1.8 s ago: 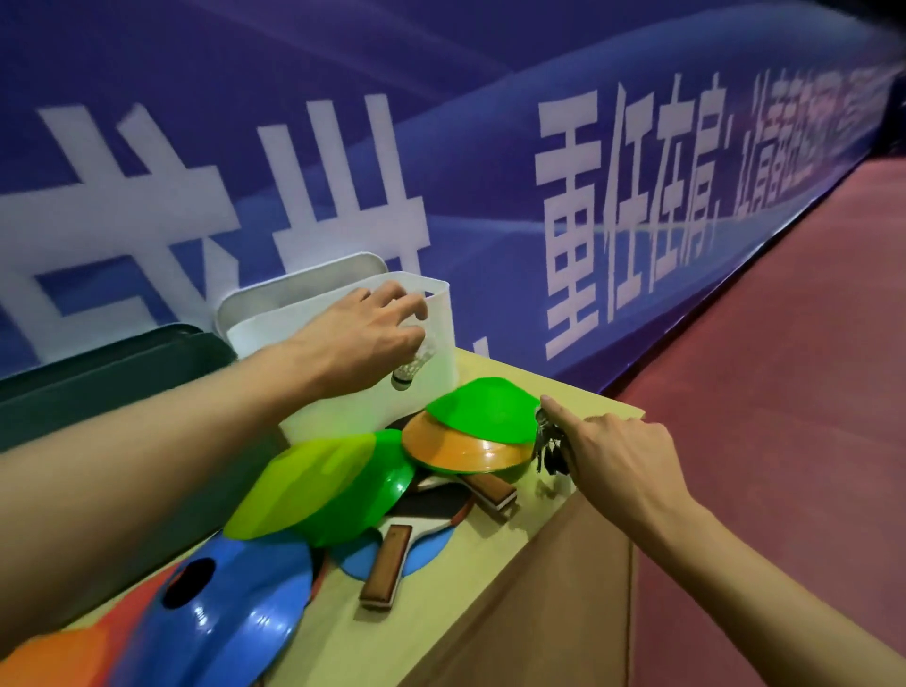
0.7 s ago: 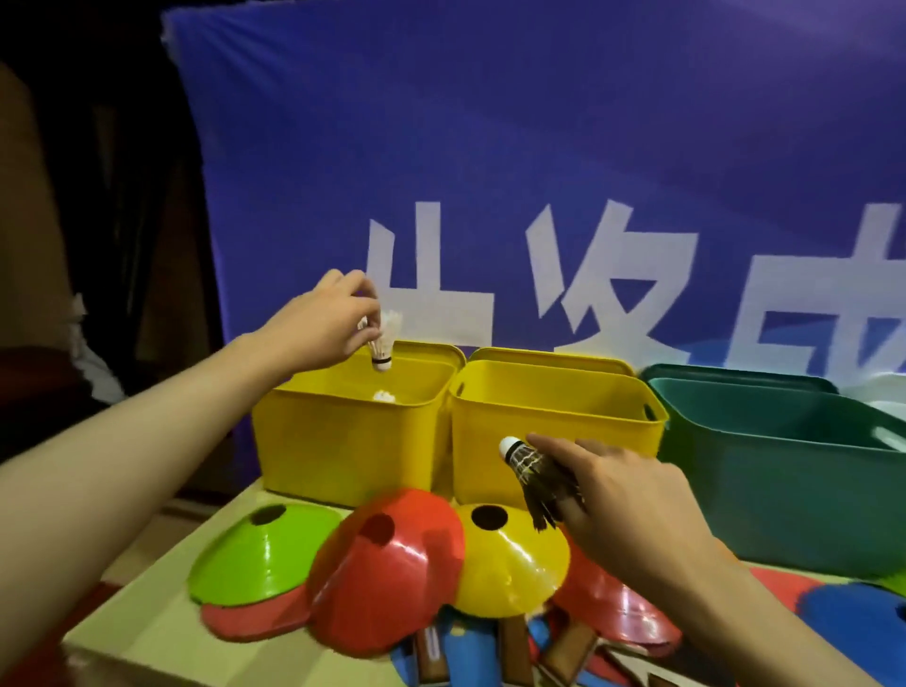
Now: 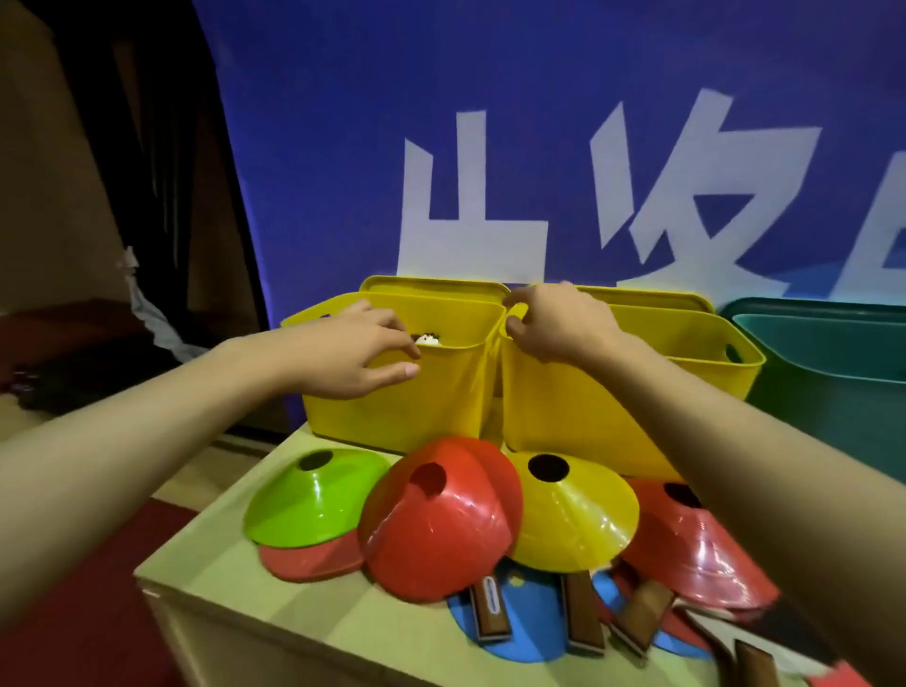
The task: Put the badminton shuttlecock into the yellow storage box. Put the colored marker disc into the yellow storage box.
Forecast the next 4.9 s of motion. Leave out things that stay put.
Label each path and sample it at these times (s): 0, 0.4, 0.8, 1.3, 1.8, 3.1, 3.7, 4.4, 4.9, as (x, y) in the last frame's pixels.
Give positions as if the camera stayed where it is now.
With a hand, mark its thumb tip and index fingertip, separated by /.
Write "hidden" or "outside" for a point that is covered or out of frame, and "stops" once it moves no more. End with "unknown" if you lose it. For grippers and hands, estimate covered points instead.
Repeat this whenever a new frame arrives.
orange marker cone: (786, 532) (786, 532) (786, 532) (744, 517) (662, 524) (631, 272) hidden hidden hidden
red marker cone: (697, 545) (697, 545) (697, 545) (697, 545) (656, 560) hidden hidden hidden hidden
red marker cone: (440, 516) (440, 516) (440, 516) (440, 516) (440, 516) (440, 516) (440, 516) (513, 471) (633, 339)
lime green marker cone: (314, 494) (314, 494) (314, 494) (314, 494) (314, 494) (314, 494) (314, 494) (352, 464) (451, 353)
left hand: (420, 367)/(420, 359) (535, 431)/(533, 405) (619, 508)/(621, 458) (562, 575)/(596, 472) (568, 554)/(617, 452) (530, 430)/(542, 410) (376, 496)/(383, 433) (346, 538)/(377, 429) (438, 424)/(453, 317)
right hand: (503, 316)/(504, 299) (712, 453)/(697, 430) (836, 592)/(811, 481) (797, 587)/(774, 465) (712, 606)/(677, 472) (652, 316)/(656, 249) (478, 521)/(454, 462) (516, 489)/(510, 404) (628, 306)/(634, 293)

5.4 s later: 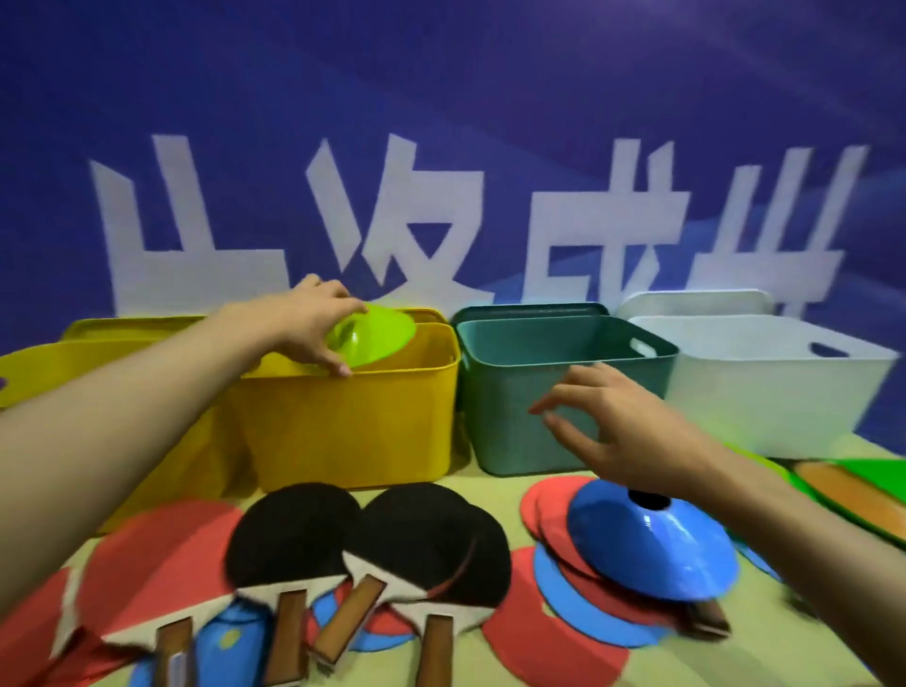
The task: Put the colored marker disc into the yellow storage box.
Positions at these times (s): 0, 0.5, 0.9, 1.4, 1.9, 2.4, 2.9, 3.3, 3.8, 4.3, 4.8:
blue marker cone: (653, 535) (653, 535) (657, 540) (636, 527) (525, 413) (380, 320) hidden hidden hidden hidden hidden
lime and green marker cone pair: (757, 465) (757, 465) (757, 465) (730, 484) (690, 457) (611, 400) (329, 279) hidden hidden hidden hidden
green and orange marker cone pair: (864, 492) (864, 492) (864, 492) (864, 492) (864, 492) (864, 492) (864, 492) (864, 492) (864, 492) (884, 491) (857, 492)
left hand: (355, 374)/(367, 304) (499, 436)/(510, 408) (636, 604)/(676, 506) (626, 566)/(682, 489) (507, 468)/(556, 380) (357, 355)/(382, 298) (265, 421)/(291, 406) (269, 435)/(293, 419) (585, 448)/(582, 437) (694, 466)/(686, 457) (672, 490)/(665, 482)
right hand: (544, 415)/(531, 413) (716, 497)/(704, 467) (769, 537)/(738, 434) (729, 524)/(689, 427) (688, 502)/(671, 399) (611, 463)/(600, 350) (353, 329)/(348, 240) (372, 393)/(368, 363) (862, 499)/(846, 437) (888, 542)/(905, 448) (868, 537)/(864, 453)

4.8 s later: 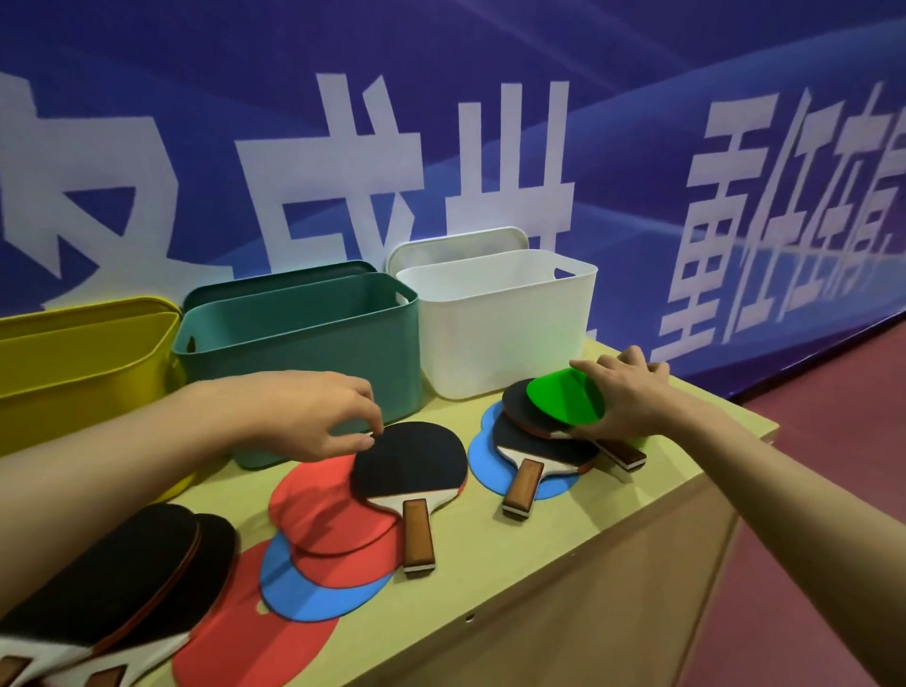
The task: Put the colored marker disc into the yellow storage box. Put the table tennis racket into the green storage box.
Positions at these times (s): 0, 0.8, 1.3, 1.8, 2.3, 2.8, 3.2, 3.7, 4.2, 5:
green and orange marker cone pair: (566, 397) outside hidden hidden hidden hidden hidden hidden hidden hidden
black table tennis racket: (545, 418) (545, 418) (545, 418) (545, 418) (555, 411) (447, 298) (298, 294) (319, 322) hidden hidden
left hand: (376, 445)/(385, 436) outside outside (215, 574)/(255, 506) (254, 606)/(314, 501) (255, 603)/(312, 502) (252, 601)/(306, 484) (172, 625)/(227, 520) stops
right hand: (569, 434)/(571, 362) outside (41, 440)/(37, 393) (529, 447)/(541, 406) (581, 463)/(580, 424) (487, 348)/(487, 315) (340, 286)/(332, 274) (338, 311)/(315, 298) (502, 462)/(505, 444) (512, 486)/(550, 452)

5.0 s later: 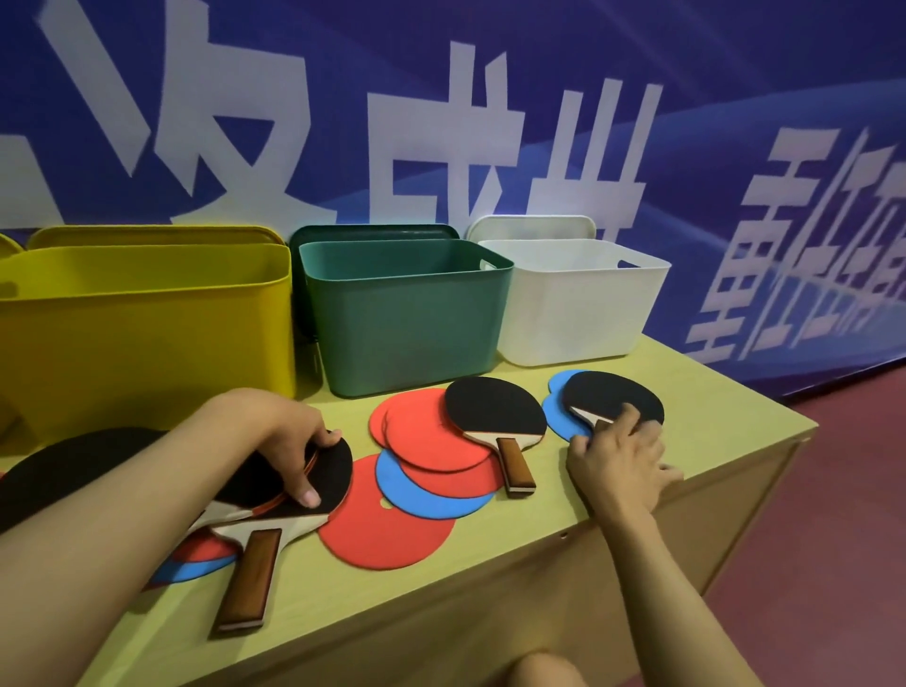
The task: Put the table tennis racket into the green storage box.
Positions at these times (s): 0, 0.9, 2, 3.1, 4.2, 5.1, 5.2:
black table tennis racket: (612, 402) (601, 403) (541, 311) hidden hidden hidden hidden
black table tennis racket: (495, 416) (495, 416) (495, 416) (495, 416) (461, 397) (412, 269) (402, 233)
left hand: (314, 506)/(337, 433) (320, 502)/(329, 444) (318, 482)/(321, 428) (317, 473)/(318, 423) (392, 524)/(404, 454) (375, 535)/(408, 451) (374, 533)/(404, 455)
right hand: (589, 440)/(625, 415) (552, 427)/(578, 410) (546, 362)/(556, 340) (450, 265)/(430, 239) (495, 432)/(484, 377) (499, 272)/(475, 256) (487, 244)/(459, 224)

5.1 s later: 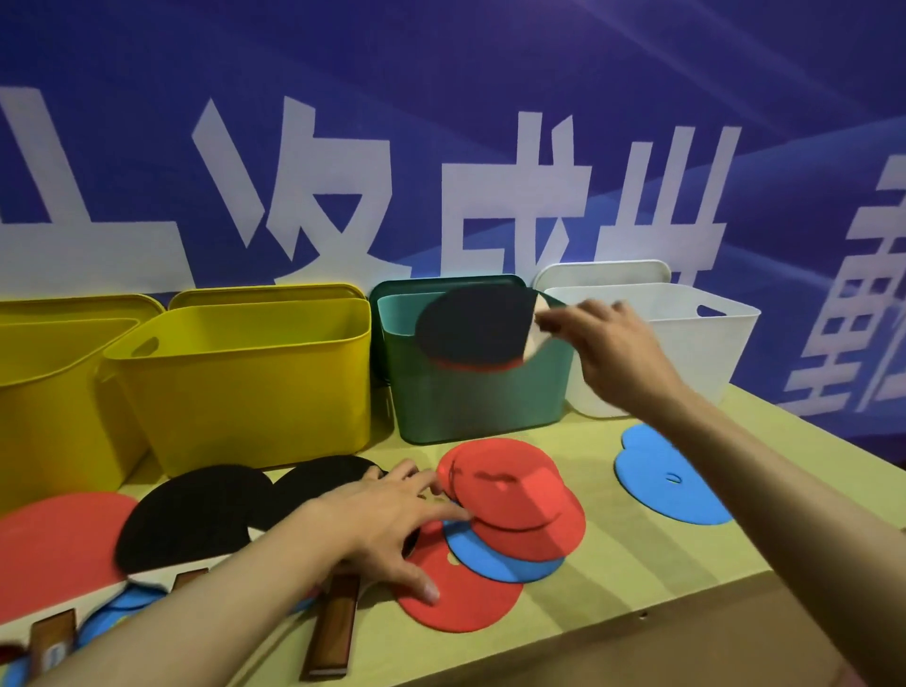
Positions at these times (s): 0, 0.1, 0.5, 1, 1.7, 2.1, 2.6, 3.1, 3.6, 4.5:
black table tennis racket: (481, 327) (472, 291) (464, 323) hidden hidden hidden hidden hidden hidden hidden
black table tennis racket: (337, 609) (337, 609) (337, 609) (337, 609) (337, 609) (337, 555) (410, 475) (497, 390) (441, 295) hidden
black table tennis racket: (319, 489) (319, 489) (319, 489) (319, 489) (319, 489) (324, 498) (342, 483) (385, 491) stops
left hand: (443, 594)/(476, 506) (441, 591)/(471, 510) (438, 589)/(469, 512) (398, 539)/(405, 482) (278, 610)/(302, 518) (316, 608)/(343, 527) (240, 602)/(341, 501) (330, 577)/(394, 514) (350, 611)/(390, 515) (335, 625)/(366, 491)
right hand: (567, 330)/(543, 314) (555, 300)/(526, 282) (513, 308)/(489, 288) (452, 466)/(435, 413) (367, 612)/(371, 514) (387, 564)/(370, 492) (501, 485)/(457, 424) (578, 441)/(534, 385) (517, 313)/(475, 287) (401, 558)/(384, 461)

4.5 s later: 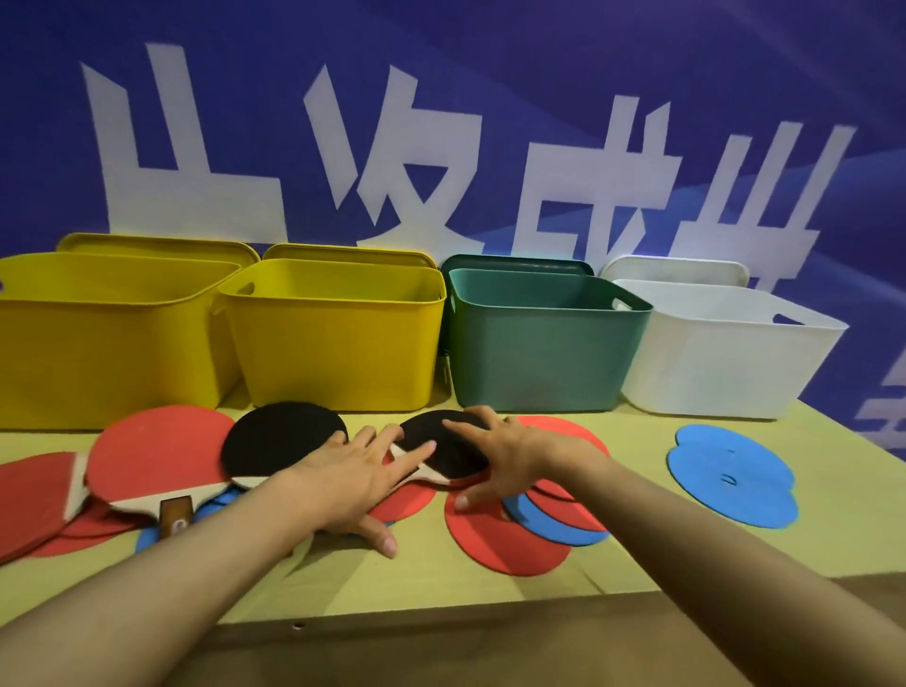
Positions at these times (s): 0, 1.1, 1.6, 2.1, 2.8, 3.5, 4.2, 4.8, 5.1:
black table tennis racket: (440, 446) (514, 364) (539, 268) hidden hidden hidden hidden hidden hidden
black table tennis racket: (282, 442) (282, 442) (282, 442) (282, 442) (288, 443) (374, 411) (536, 258) hidden hidden
left hand: (400, 550)/(434, 441) (357, 561)/(379, 447) (360, 555)/(422, 462) (363, 559)/(413, 460) (198, 538)/(201, 453) (327, 526)/(336, 454) (403, 515)/(414, 454) (402, 513)/(410, 454) (406, 487)/(390, 461)
right hand: (458, 506)/(446, 420) (505, 409)/(522, 330) (515, 276)/(555, 270) (462, 358)/(473, 342) (264, 536)/(274, 462) (404, 474)/(375, 408) (590, 292)/(576, 257) (533, 324)/(523, 295) (444, 397)/(436, 351)

